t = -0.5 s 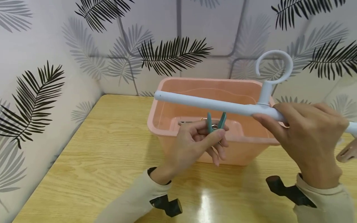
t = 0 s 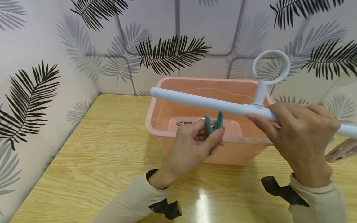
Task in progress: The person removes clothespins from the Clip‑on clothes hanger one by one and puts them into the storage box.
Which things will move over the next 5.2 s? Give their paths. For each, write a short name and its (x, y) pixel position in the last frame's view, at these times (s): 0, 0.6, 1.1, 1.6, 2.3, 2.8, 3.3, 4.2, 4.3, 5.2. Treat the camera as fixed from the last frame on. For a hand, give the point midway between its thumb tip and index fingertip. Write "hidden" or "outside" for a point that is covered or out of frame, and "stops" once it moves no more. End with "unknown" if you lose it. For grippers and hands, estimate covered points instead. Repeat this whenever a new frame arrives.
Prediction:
light blue clothes hanger: (257, 110) (252, 110) (255, 113) (261, 115) (269, 119) (271, 123) (270, 125) (271, 125) (271, 126) (261, 128)
dark teal clothespin: (214, 125) (208, 123) (209, 134) (191, 127) (171, 98) (176, 84) (183, 80) (189, 85) (192, 84) hidden
taupe brown clothespin: (341, 151) (342, 148) (345, 138) (346, 138) outside outside outside outside outside outside
left hand: (220, 133) (204, 128) (207, 137) (189, 128) (172, 103) (177, 93) (183, 88) (187, 91) (189, 90) (191, 94)
right hand: (260, 117) (258, 117) (256, 118) (262, 116) (268, 118) (269, 122) (270, 124) (270, 125) (270, 125) (262, 127)

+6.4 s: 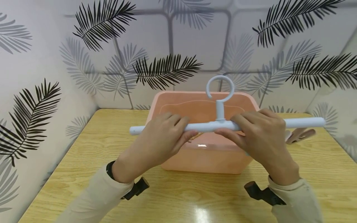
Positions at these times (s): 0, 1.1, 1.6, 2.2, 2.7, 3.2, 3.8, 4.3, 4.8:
light blue clothes hanger: (220, 125) (212, 116) (203, 114) (197, 121) (194, 120) (196, 121) (196, 121) (187, 118) (174, 116)
taupe brown clothespin: (300, 135) hidden (278, 126) (287, 148) (292, 139) (298, 137) (302, 140) (299, 140) (281, 108)
white clothespin: (287, 135) (260, 136) (254, 132) (250, 145) (245, 142) (246, 144) (250, 143) (241, 140) (228, 139)
mint teal clothespin: hidden (238, 135) (231, 132) (224, 140) (220, 138) (220, 142) (223, 142) (214, 139) (200, 137)
left hand: (189, 131) (183, 119) (176, 118) (167, 118) (166, 117) (168, 119) (169, 119) (159, 115) (149, 113)
right hand: (224, 128) (251, 109) (278, 109) (274, 140) (275, 134) (280, 132) (283, 132) (281, 134) (265, 110)

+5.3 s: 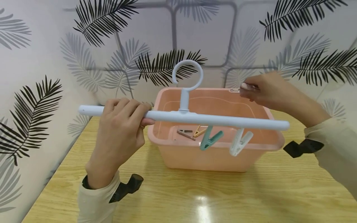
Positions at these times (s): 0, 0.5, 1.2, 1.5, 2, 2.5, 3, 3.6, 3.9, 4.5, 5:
light blue clothes hanger: (184, 116) (184, 118) (188, 114) (190, 114) (191, 115) (196, 116) (200, 119) stops
taupe brown clothespin: (246, 89) (228, 140) stops
white clothespin: (239, 144) (240, 145) (246, 138) (247, 138) (249, 139) (254, 141) (258, 144) (256, 144) (261, 142) (272, 137) (274, 138)
mint teal clothespin: (209, 140) (210, 141) (216, 136) (217, 136) (219, 137) (224, 139) (227, 142) (228, 141) (228, 141) (226, 140) (225, 141)
left hand: (155, 111) (155, 111) (160, 111) (161, 111) (163, 112) (167, 113) (171, 116) stops
right hand: (243, 96) (231, 105) (252, 102) (263, 102) (279, 105) (287, 125) (265, 134) (245, 139) (248, 138) (258, 136) (261, 136)

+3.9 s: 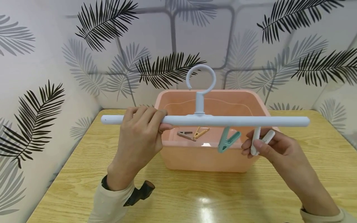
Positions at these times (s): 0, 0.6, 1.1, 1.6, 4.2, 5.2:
light blue clothes hanger: (200, 120) (197, 118) (198, 120) (196, 119) (188, 117) (190, 118)
white clothespin: (260, 142) (271, 137) (273, 138) (285, 138) (318, 117) (290, 103)
mint teal clothespin: (227, 141) (225, 140) (223, 141) (224, 137) (218, 136) (219, 137)
left hand: (170, 117) (168, 116) (170, 118) (168, 118) (161, 116) (162, 116)
right hand: (247, 139) (257, 136) (260, 137) (270, 137) (302, 114) (279, 106)

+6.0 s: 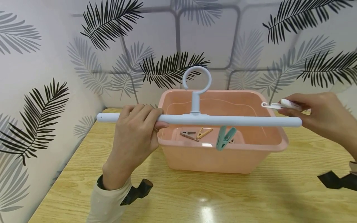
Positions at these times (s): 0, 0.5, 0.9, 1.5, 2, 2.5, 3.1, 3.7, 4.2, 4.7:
white clothespin: (282, 105) (276, 102) (272, 103) (265, 104) (258, 106) (248, 108) (235, 143) stops
right hand: (275, 111) (271, 110) (267, 109) (261, 111) (252, 111) (244, 112) (248, 112) (264, 112) (282, 119) (277, 133)

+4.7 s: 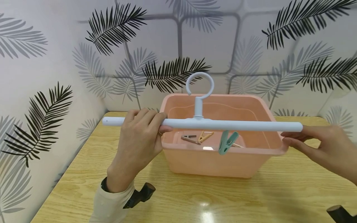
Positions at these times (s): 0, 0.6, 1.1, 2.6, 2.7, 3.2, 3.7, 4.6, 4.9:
mint teal clothespin: (227, 143) (228, 143) (229, 144) (232, 148) (233, 148) (243, 143) (257, 140) (277, 139) (291, 130)
right hand: (277, 137) (269, 147) (248, 156) (222, 147) (223, 146) (233, 142) (245, 142) (265, 142) (277, 131)

